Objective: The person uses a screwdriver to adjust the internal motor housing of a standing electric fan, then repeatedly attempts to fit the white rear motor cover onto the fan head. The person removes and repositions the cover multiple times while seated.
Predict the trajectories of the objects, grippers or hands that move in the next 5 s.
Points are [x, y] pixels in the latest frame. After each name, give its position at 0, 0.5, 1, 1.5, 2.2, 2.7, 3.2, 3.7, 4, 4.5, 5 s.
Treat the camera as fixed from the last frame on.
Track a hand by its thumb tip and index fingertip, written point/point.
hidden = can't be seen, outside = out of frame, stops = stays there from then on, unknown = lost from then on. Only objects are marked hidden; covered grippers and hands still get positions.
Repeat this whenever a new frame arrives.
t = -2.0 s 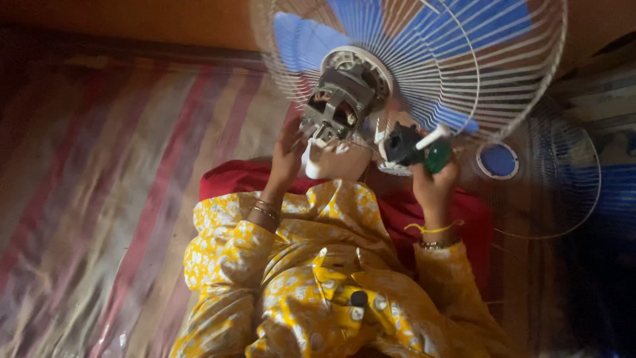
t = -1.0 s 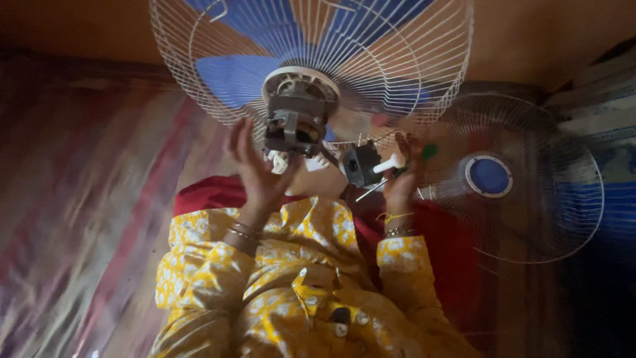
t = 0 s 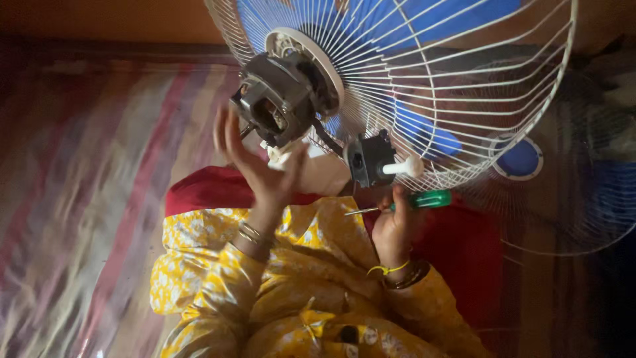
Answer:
electric fan with blue blades: [305, 75] [299, 72] [319, 83] [300, 67] [285, 64] [285, 64] [285, 64] [289, 58] [293, 55] [297, 54] [290, 65]
black gearbox with white knob: [372, 160] [335, 178] [357, 203] [358, 176] [298, 149] [344, 127] [340, 109] [335, 104] [331, 104] [267, 120] [277, 121]
green-handled screwdriver: [407, 203] [384, 229] [413, 206] [400, 196] [336, 184] [378, 156] [381, 141] [376, 145] [366, 143] [319, 180] [330, 174]
left hand: [305, 144]/[229, 118] [272, 132]/[211, 79] [312, 152]/[250, 125] [294, 156]/[276, 130] [302, 167]/[285, 135] [343, 150]/[319, 119] [339, 135]/[316, 105] [330, 128]/[311, 97] [325, 138]/[307, 102] [251, 137]/[240, 105] [258, 147]/[249, 110]
right hand: [399, 192]/[404, 190] [370, 218]/[372, 221] [404, 198]/[411, 191] [374, 201]/[383, 175] [311, 185]/[323, 146] [351, 147]/[371, 119] [352, 131]/[370, 105] [346, 135]/[368, 116] [334, 146]/[357, 127] [298, 184]/[305, 150] [304, 170]/[315, 144]

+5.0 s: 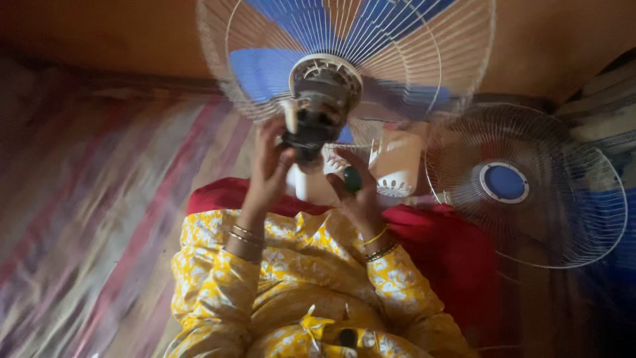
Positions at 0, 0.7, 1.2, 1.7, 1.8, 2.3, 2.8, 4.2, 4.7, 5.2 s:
electric fan with blue blades: [326, 80] [306, 77] [317, 78] [323, 77] [326, 75] [341, 91] [330, 98] [322, 80] [311, 80] [316, 77]
black gearbox with white knob: [309, 128] [324, 137] [318, 139] [290, 129] [284, 121] [264, 91] [263, 82] [301, 135] [341, 131] [341, 129]
green-handled screwdriver: [352, 180] [357, 182] [348, 180] [368, 180] [384, 179] [317, 271] [297, 293] [297, 284] [316, 277] [354, 259]
left hand: [292, 150]/[285, 119] [313, 159]/[308, 126] [323, 169]/[305, 127] [295, 147]/[267, 112] [285, 141]/[254, 107] [264, 108]/[248, 77] [262, 100]/[252, 68] [295, 155]/[278, 135] [354, 157]/[341, 144] [358, 150]/[344, 137]
right hand: [328, 176]/[339, 153] [331, 175]/[340, 157] [321, 176]/[334, 154] [340, 171]/[346, 155] [357, 170]/[364, 157] [290, 270]/[286, 253] [274, 303]/[264, 280] [272, 291]/[266, 273] [285, 279]/[281, 263] [318, 253]/[316, 241]

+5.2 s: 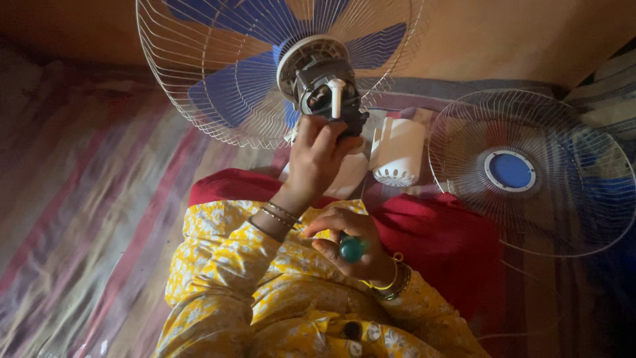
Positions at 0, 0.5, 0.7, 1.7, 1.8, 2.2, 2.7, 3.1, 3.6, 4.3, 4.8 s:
electric fan with blue blades: [313, 64] [317, 62] [321, 62] [337, 81] [335, 77] [331, 72] [326, 72] [322, 68] [315, 68] stops
black gearbox with white knob: [340, 119] [315, 119] [305, 119] [267, 107] [269, 113] [285, 123] [288, 126] [292, 124] [315, 131] [319, 130] [320, 132]
green-handled screwdriver: [351, 250] [355, 246] [355, 245] [348, 238] [349, 236] [347, 235] [349, 234] [348, 233] [350, 232] [388, 196] [394, 189]
left hand: [357, 141]/[342, 127] [317, 141]/[309, 116] [300, 143]/[294, 118] [253, 129]/[253, 98] [260, 136]/[256, 106] [292, 141]/[276, 118] [299, 146]/[261, 116] [301, 147]/[269, 114] [335, 148]/[293, 127] [341, 168]/[293, 124] [338, 166]/[299, 123]
right hand: [314, 243]/[312, 231] [319, 239]/[318, 227] [318, 238]/[319, 226] [309, 235]/[310, 226] [312, 232]/[312, 221] [312, 230]/[312, 220] [314, 231]/[313, 221] [312, 229]/[312, 220] [319, 225]/[316, 217] [360, 186]/[359, 179] [369, 177]/[370, 170]

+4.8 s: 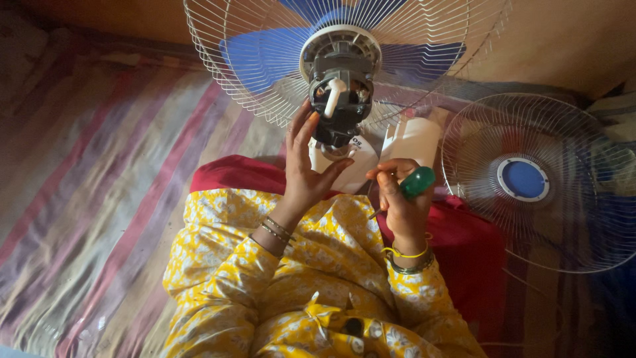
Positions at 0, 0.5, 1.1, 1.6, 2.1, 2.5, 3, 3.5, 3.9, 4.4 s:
electric fan with blue blades: [340, 54] [340, 56] [336, 55] [338, 55] [342, 55] [348, 54] [351, 48] stops
black gearbox with white knob: [337, 124] [337, 124] [338, 124] [335, 125] [338, 123] [346, 119] [346, 115] [355, 112] stops
green-handled screwdriver: [408, 189] [403, 182] [399, 175] [394, 175] [393, 177] [406, 183] [355, 156] [365, 140] [368, 134] [396, 82]
left hand: [352, 161]/[316, 114] [349, 158]/[317, 112] [344, 162]/[313, 115] [345, 157]/[311, 111] [349, 163]/[301, 112] [352, 159]/[322, 117] [358, 133]/[337, 101] [361, 132]/[338, 98] [355, 131]/[339, 94] [363, 132]/[339, 96]
right hand: [383, 174]/[385, 167] [379, 169]/[377, 164] [371, 164]/[371, 155] [365, 169]/[365, 161] [365, 168]/[366, 160] [385, 178]/[384, 160] [351, 153]/[337, 98] [349, 134]/[366, 72] [352, 132]/[372, 71] [374, 95]/[392, 80]

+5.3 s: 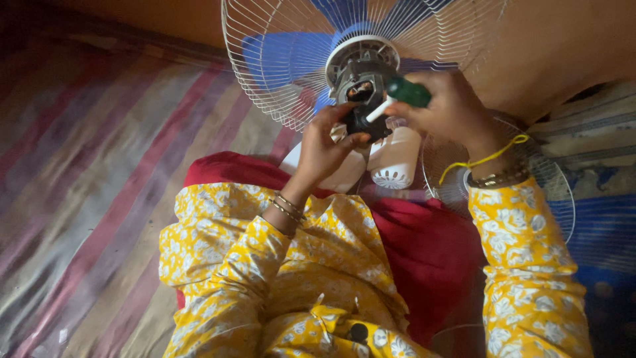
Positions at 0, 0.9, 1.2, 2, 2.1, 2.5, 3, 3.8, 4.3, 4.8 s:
electric fan with blue blades: [363, 63] [363, 63] [363, 63] [363, 63] [363, 63] [363, 63] [371, 71] [369, 70] [376, 72] [369, 71]
black gearbox with white knob: [367, 121] [371, 120] [371, 119] [367, 118] [368, 118] [368, 123] [370, 124] [348, 125] [357, 116] [359, 118]
green-handled screwdriver: [408, 93] [405, 98] [395, 84] [473, 136] [463, 159] [429, 175] [432, 172] [428, 172] [423, 174] [401, 169]
left hand: [366, 140]/[356, 105] [363, 136]/[357, 103] [364, 136]/[355, 104] [351, 134]/[337, 109] [357, 140]/[339, 111] [372, 165]/[351, 110] [372, 150]/[362, 112] [344, 141]/[329, 110] [351, 133]/[341, 100] [357, 137]/[347, 103]
right hand: [382, 111]/[393, 91] [389, 119]/[389, 97] [377, 104]/[403, 92] [499, 121]/[472, 115] [495, 142]/[471, 136] [439, 158]/[421, 162] [432, 159]/[422, 164] [427, 163]/[413, 166] [421, 164]/[412, 165] [377, 161]/[380, 150]

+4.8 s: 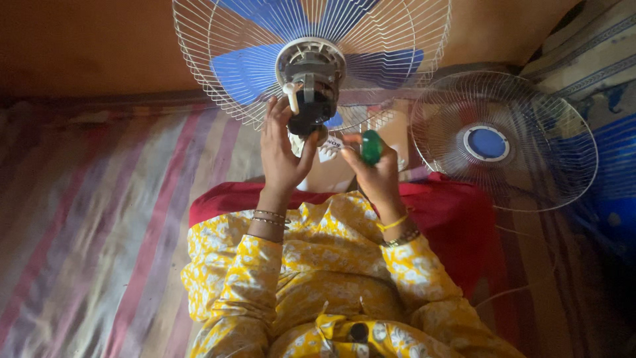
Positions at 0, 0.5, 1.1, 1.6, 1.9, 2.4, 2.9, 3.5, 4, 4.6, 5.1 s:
black gearbox with white knob: [308, 115] [312, 116] [324, 108] [331, 105] [325, 112] [322, 109] [322, 111] [315, 115] [312, 127] [317, 113] [324, 117]
green-handled screwdriver: [371, 149] [341, 133] [363, 130] [365, 137] [361, 145] [352, 148] [356, 148] [368, 156] [370, 157] [370, 159] [377, 157]
left hand: [315, 133]/[291, 105] [326, 137]/[296, 104] [335, 133]/[305, 104] [341, 135]/[310, 102] [339, 134]/[307, 109] [334, 129]/[305, 102] [339, 130]/[307, 100] [339, 141]/[291, 97] [327, 150]/[287, 109] [338, 132]/[291, 97] [349, 140]/[304, 111]
right hand: [344, 149]/[345, 138] [337, 137]/[334, 110] [341, 132]/[345, 105] [346, 137]/[345, 129] [339, 144]/[339, 131] [331, 150]/[337, 132] [335, 148]/[340, 131] [351, 152]/[350, 147] [351, 153]/[351, 146] stops

